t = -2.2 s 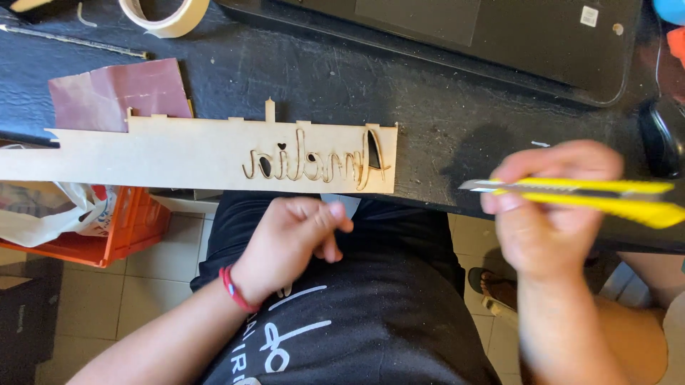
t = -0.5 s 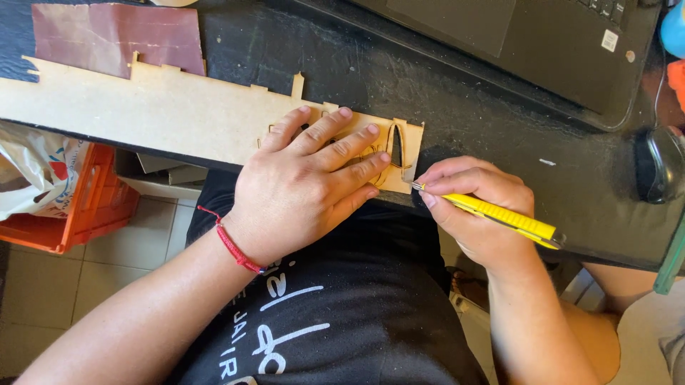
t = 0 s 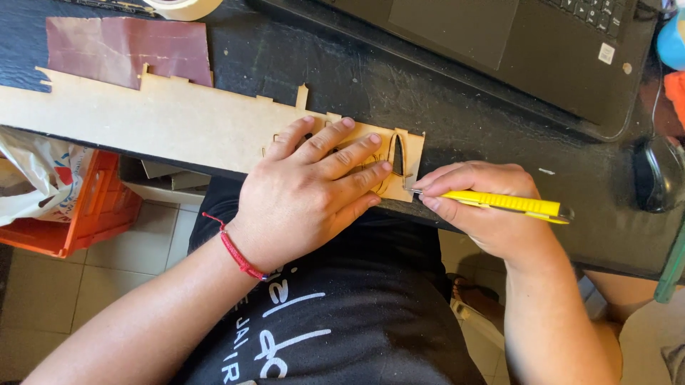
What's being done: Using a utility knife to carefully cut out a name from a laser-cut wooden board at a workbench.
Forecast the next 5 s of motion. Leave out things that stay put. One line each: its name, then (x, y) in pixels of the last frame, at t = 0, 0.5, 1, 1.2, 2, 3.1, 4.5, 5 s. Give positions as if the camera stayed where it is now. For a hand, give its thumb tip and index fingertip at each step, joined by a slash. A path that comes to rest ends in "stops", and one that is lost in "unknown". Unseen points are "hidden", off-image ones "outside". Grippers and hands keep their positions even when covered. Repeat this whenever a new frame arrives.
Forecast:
long laser-cut wooden board with name: (180, 122) (179, 122) (180, 121) (181, 120) (185, 126) (239, 123) (355, 169) (307, 166)
yellow utility knife: (493, 203) (491, 198) (495, 200) (493, 201) (581, 177) (540, 165) stops
left hand: (380, 191)/(388, 163) (379, 193)/(386, 163) (380, 194)/(387, 164) (380, 194)/(388, 164) (375, 210)/(386, 158) (411, 193)/(432, 107) (491, 125)/(464, 152) (492, 142)/(464, 157)
right hand: (424, 201)/(426, 196) (423, 199)/(426, 191) (427, 198)/(429, 192) (425, 198)/(429, 195) (527, 181)/(522, 191) (455, 186)/(452, 184) (458, 183)/(451, 186) (450, 183)/(445, 185)

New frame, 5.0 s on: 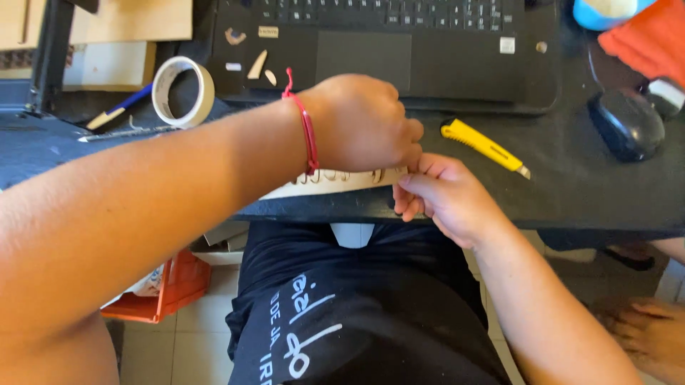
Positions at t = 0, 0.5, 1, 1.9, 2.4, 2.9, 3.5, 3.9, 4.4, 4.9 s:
long laser-cut wooden board with name: (278, 192) (275, 184) (257, 180) (241, 186) (246, 182) (246, 182) (246, 182) (246, 183) (243, 182) (239, 181)
yellow utility knife: (485, 148) (485, 148) (485, 148) (481, 144) (442, 205) (431, 226) (441, 260) (433, 185) (410, 182) (406, 182)
left hand: (398, 139)/(380, 156) (327, 193)/(334, 109) (329, 203)/(328, 122) (327, 193)/(327, 160) (371, 231)/(372, 207) (373, 242)/(369, 219) (381, 261)/(381, 248) (349, 192)/(336, 145) (342, 184)/(334, 144) (341, 183)/(333, 142)
right hand: (401, 181)/(397, 183) (414, 175)/(403, 172) (393, 167)/(380, 146) (490, 162)/(499, 152) (416, 220)/(434, 200) (434, 223)/(417, 211) (402, 258)/(400, 239) (388, 166)/(392, 163) (376, 159)/(379, 158) (372, 159)/(376, 156)

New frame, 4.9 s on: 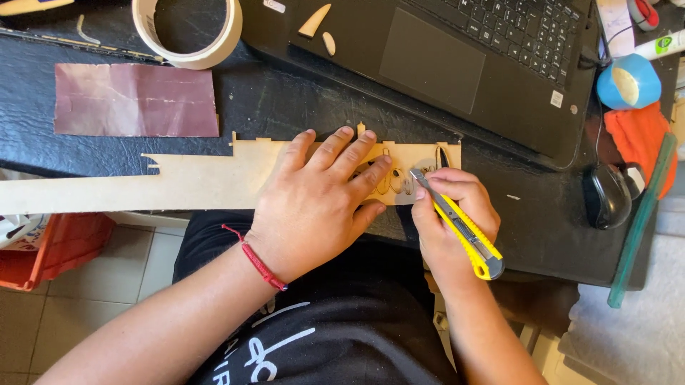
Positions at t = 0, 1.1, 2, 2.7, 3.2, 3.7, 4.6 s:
yellow utility knife: (459, 225) (462, 231) (461, 238) (461, 240) (471, 239) (460, 241) (463, 245)
right hand: (422, 186)/(432, 186) (421, 191)/(426, 195) (420, 198)/(424, 202) (419, 202)/(425, 205) (428, 200)/(437, 201) (417, 200)/(422, 200) (419, 200)/(422, 205)

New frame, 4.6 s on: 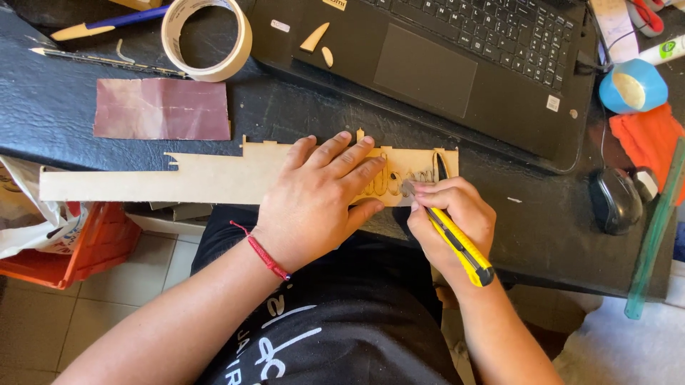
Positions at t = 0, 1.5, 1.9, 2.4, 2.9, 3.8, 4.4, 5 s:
long laser-cut wooden board with name: (270, 174) (271, 180) (340, 177) (342, 173) (339, 170) (332, 169) (329, 170) (318, 168)
yellow utility knife: (455, 240) (547, 225) (565, 238) stops
left hand: (384, 204)/(381, 158) (323, 216)/(314, 146) (358, 225)/(367, 138) (368, 216)/(373, 134) (367, 213)/(371, 132) (360, 212)/(362, 131) (354, 210)/(357, 133) (348, 208)/(347, 132)
right hand: (414, 199)/(417, 203) (538, 228)/(551, 208) (422, 223)/(410, 186) (420, 192)/(413, 170) (408, 198)/(412, 176) (422, 196)/(418, 171) (424, 192)/(422, 162) (428, 187)/(425, 169)

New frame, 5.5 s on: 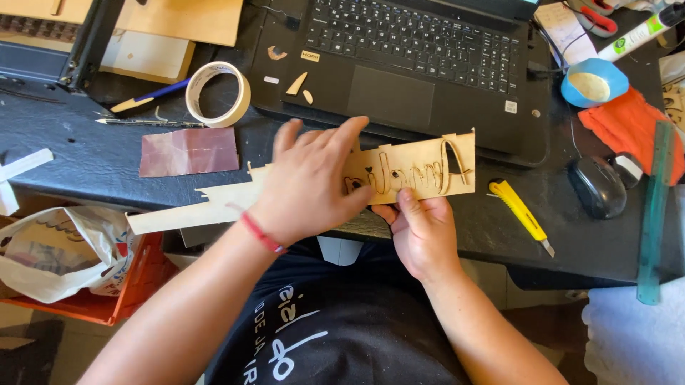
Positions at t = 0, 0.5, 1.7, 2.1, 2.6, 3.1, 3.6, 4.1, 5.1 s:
long laser-cut wooden board with name: (308, 188) (318, 187) (321, 187) (322, 189) (326, 189) (328, 190) (329, 196) (316, 190) (308, 190)
left hand: (369, 193)/(364, 120) (392, 188)/(380, 138) (394, 188)/(375, 156) (392, 185)/(375, 157) (394, 191)/(375, 159) (379, 170)/(383, 156) (371, 171)/(383, 168) (390, 190)/(369, 154) (388, 177)/(382, 153)
right hand: (401, 190)/(404, 165) (401, 188)/(403, 170) (409, 186)/(395, 166) (410, 188)/(398, 170) (410, 192)/(402, 173) (413, 201)/(405, 172) (405, 196)/(405, 172) (414, 196)/(411, 170) (408, 192)/(411, 180)

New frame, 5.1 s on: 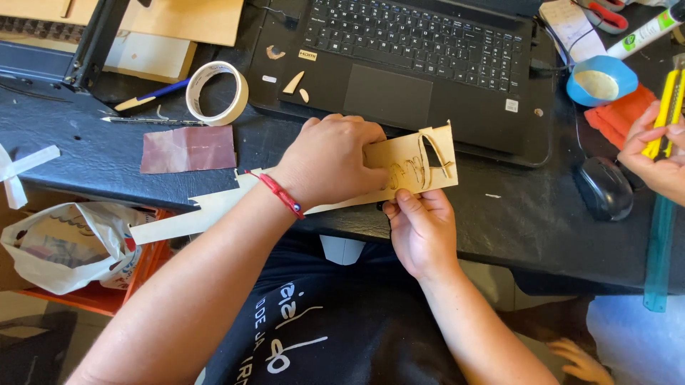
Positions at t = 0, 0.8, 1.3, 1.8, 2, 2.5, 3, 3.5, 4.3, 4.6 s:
long laser-cut wooden board with name: (302, 187) (291, 190) (294, 193) (300, 196) (302, 205) (303, 203) (310, 201) (321, 205) (329, 211) (269, 239)
left hand: (382, 175)/(377, 151) (381, 173)/(380, 147) (376, 161)/(372, 146) (369, 156)/(369, 142) (358, 154)/(371, 153) (353, 166)/(378, 149) (358, 157)/(386, 139) (370, 160)/(395, 144) (332, 199)/(345, 179) (279, 225)/(284, 220)
right hand: (401, 191)/(405, 178) (396, 190)/(401, 178) (396, 193)/(400, 181) (406, 186)/(404, 170) (416, 181)/(405, 157) (423, 177)/(411, 155) (425, 169)/(405, 154) (403, 179)/(390, 170) (366, 197)/(361, 165) (316, 222)/(309, 183)

